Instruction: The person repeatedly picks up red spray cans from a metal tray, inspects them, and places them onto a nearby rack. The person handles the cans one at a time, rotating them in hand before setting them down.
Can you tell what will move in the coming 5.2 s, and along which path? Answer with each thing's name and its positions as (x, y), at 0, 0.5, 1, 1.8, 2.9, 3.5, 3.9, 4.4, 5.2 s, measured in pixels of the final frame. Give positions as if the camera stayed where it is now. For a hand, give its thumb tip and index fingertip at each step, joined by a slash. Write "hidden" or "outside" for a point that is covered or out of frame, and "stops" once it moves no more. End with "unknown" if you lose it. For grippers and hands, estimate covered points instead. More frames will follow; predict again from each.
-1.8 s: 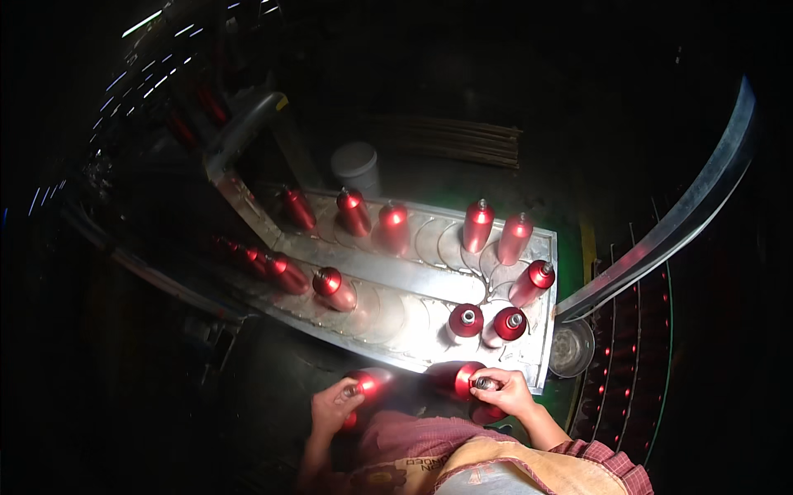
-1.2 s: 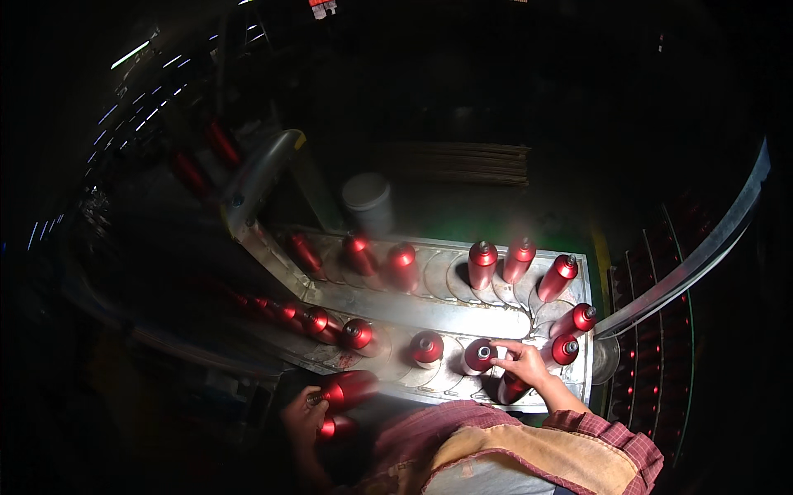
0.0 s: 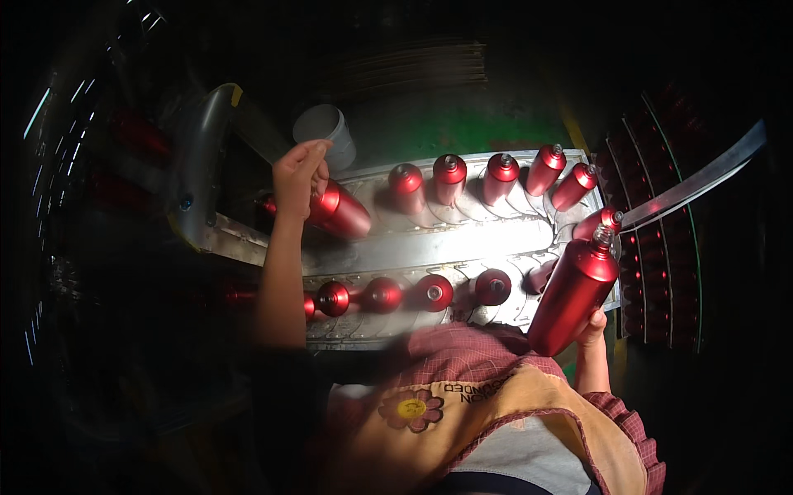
red metal can: (576, 293) (557, 302) (420, 327) (373, 302) (381, 297) (370, 279) (370, 279) hidden hidden
red metal can: (337, 210) (331, 222) (303, 233) (303, 233) hidden hidden hidden hidden hidden
left hand: (320, 149)/(329, 148) (317, 175)/(318, 173) (382, 361)/(399, 301) (382, 310)/(370, 296) (405, 300)/(395, 289) (523, 334)/(519, 326) (602, 349)/(592, 349) (637, 301)/(629, 320) (686, 154)/(681, 143)
right hand: (593, 317)/(562, 265) (582, 330)/(565, 274) (443, 365)/(411, 320) (439, 325)/(434, 295) (491, 291)/(488, 269) (602, 306)/(608, 287) (635, 340)/(636, 327) (675, 311)/(675, 303) (720, 232)/(721, 222)

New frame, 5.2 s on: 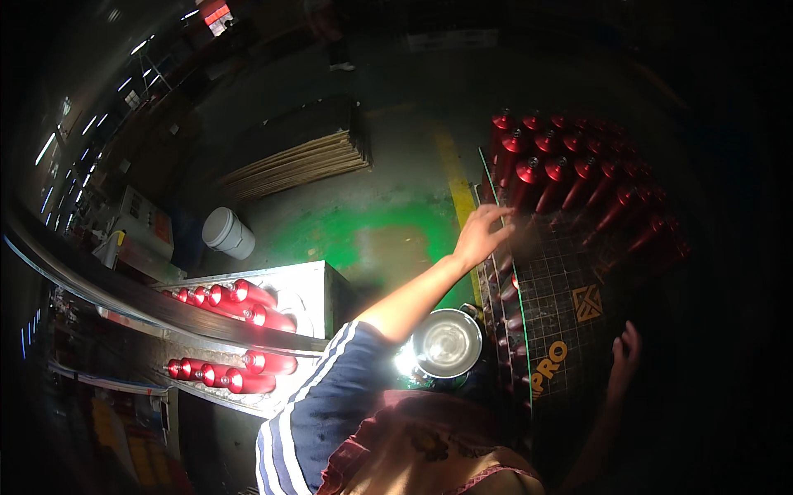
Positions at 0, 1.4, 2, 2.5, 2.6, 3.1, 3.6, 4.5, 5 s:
red metal can: (524, 186) (468, 172) (423, 237) (385, 304) (383, 303) (360, 295) (401, 281) (594, 78) (594, 78)
red metal can: hidden hidden (555, 364) (429, 378) (437, 365) (438, 339) (488, 332) (627, 73) (627, 73)
left hand: (513, 230)/(509, 210) (481, 168)/(483, 152) (435, 218)/(434, 196) (419, 275)/(430, 282) (427, 282)/(440, 290) (402, 291)/(411, 298) (411, 240)/(419, 246) (479, 206)/(487, 199) (347, 156)/(353, 157)
right hand: (619, 342)/(628, 323) (590, 232)/(601, 214) (586, 350)/(603, 331) (483, 330)/(471, 318) (479, 343)/(464, 321) (448, 310)/(432, 300) (539, 299)/(533, 284) (589, 276)/(596, 260) (422, 127)/(418, 120)

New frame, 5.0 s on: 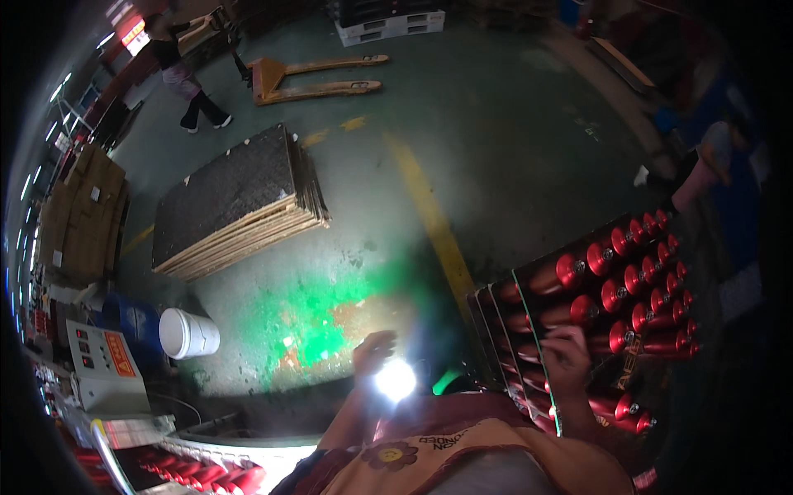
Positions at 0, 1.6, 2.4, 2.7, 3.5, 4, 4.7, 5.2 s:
red metal can: hidden hidden hidden hidden (733, 297) (744, 356) hidden hidden
red metal can: hidden hidden (683, 95) (729, 154) hidden hidden hidden hidden
left hand: (385, 341)/(391, 334) (242, 257)/(258, 253) (640, 134)/(676, 116) (642, 116)/(664, 99) (696, 290)/(702, 306) (715, 372)/(705, 379) unknown
right hand: (544, 350)/(543, 345) (102, 467)/(93, 440) (658, 140)/(662, 103) (700, 161)/(709, 145) (738, 370)/(742, 345) unknown

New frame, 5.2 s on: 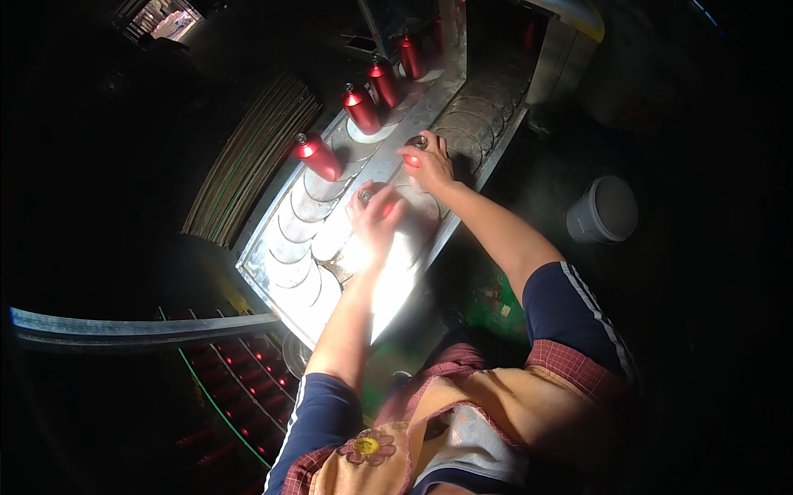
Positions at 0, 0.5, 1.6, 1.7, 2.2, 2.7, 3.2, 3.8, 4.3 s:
red metal can: (382, 204) (405, 216) stops
red metal can: (418, 158) (432, 171) hidden hidden hidden hidden hidden hidden hidden
red metal can: hidden hidden outside outside (295, 466) (250, 415) (255, 426) (295, 346) (398, 165)
red metal can: hidden hidden (263, 483) (260, 480) (236, 420) (220, 368) (230, 382) (415, 214) (445, 114)
left hand: (398, 208)/(389, 191) (368, 339)/(370, 331) outside outside (267, 487)/(261, 476) (241, 418)/(237, 409) (247, 422)/(244, 409) (310, 342)/(318, 324) (389, 156)/(381, 138)
right hand: (406, 171)/(399, 154) (442, 292)/(434, 287) outside outside (218, 424)/(223, 426) (215, 374)/(214, 388) (220, 377)/(217, 393) (431, 185)/(435, 169) (435, 122)/(431, 104)

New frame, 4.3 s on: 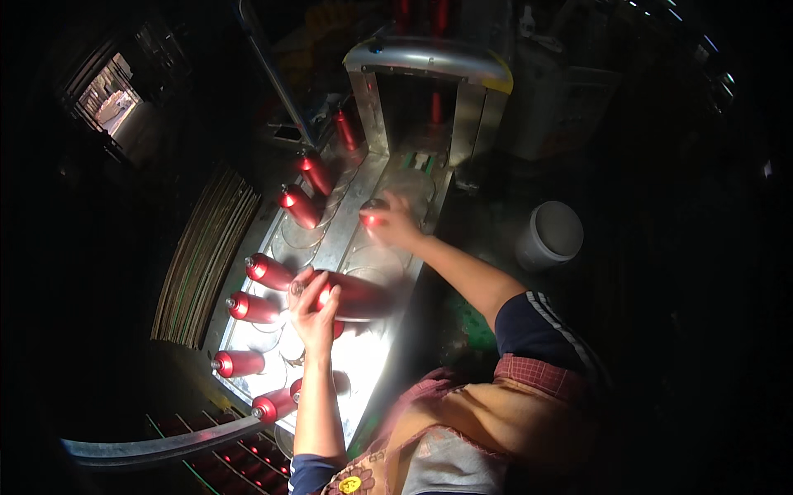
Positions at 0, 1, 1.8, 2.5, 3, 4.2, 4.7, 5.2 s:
red metal can: (347, 297) (374, 272) hidden hidden hidden hidden hidden hidden
red metal can: (378, 223) (397, 239) hidden hidden hidden hidden hidden hidden
left hand: (336, 293)/(325, 278) (379, 392)/(377, 382) outside outside outside outside outside outside
right hand: (371, 228)/(362, 212) (536, 312)/(530, 304) outside outside outside (214, 489)/(213, 482) outside outside

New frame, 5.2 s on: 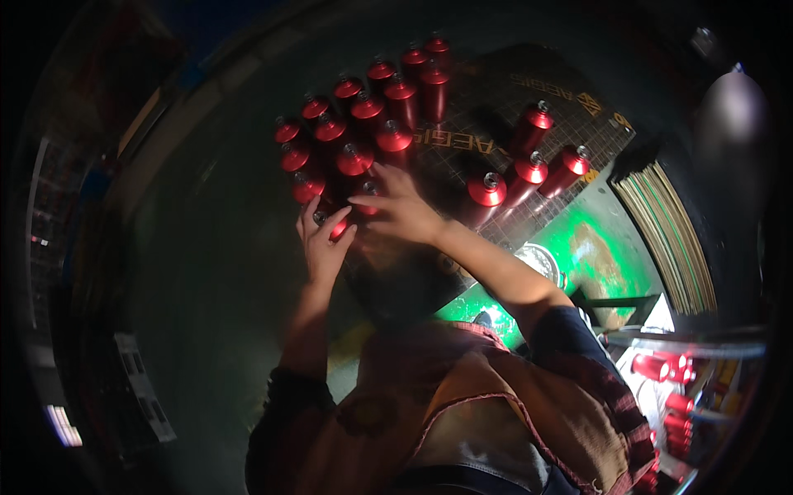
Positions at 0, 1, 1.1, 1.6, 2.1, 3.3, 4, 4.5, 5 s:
red metal can: (333, 228) (480, 213) (497, 203) (530, 197) (526, 235) (461, 123) (456, 114) stops
red metal can: (368, 200) (568, 210) (579, 214) (605, 229) (619, 256) (515, 209) (505, 197) (505, 197) hidden
red metal can: hidden hidden hidden hidden hidden (295, 177) (280, 166) (314, 196) (573, 205)
red metal can: hidden hidden hidden hidden hidden (337, 157) (333, 145) (449, 253) (608, 257)
left hand: (352, 231)/(348, 212) (539, 204)/(557, 215) (540, 203)/(558, 213) (563, 201)/(578, 207) (565, 212)/(581, 224) (474, 125)/(481, 108) (294, 174)/(293, 149) (313, 186)/(317, 164) (561, 196)/(573, 218)
right hand: (379, 223)/(358, 202) (624, 232)/(615, 220) (628, 233)/(616, 221) (637, 233)/(625, 216) (641, 249)/(629, 235) (512, 215)/(514, 188) (313, 165)/(307, 145) (472, 267)/(488, 250) (615, 270)/(609, 258)

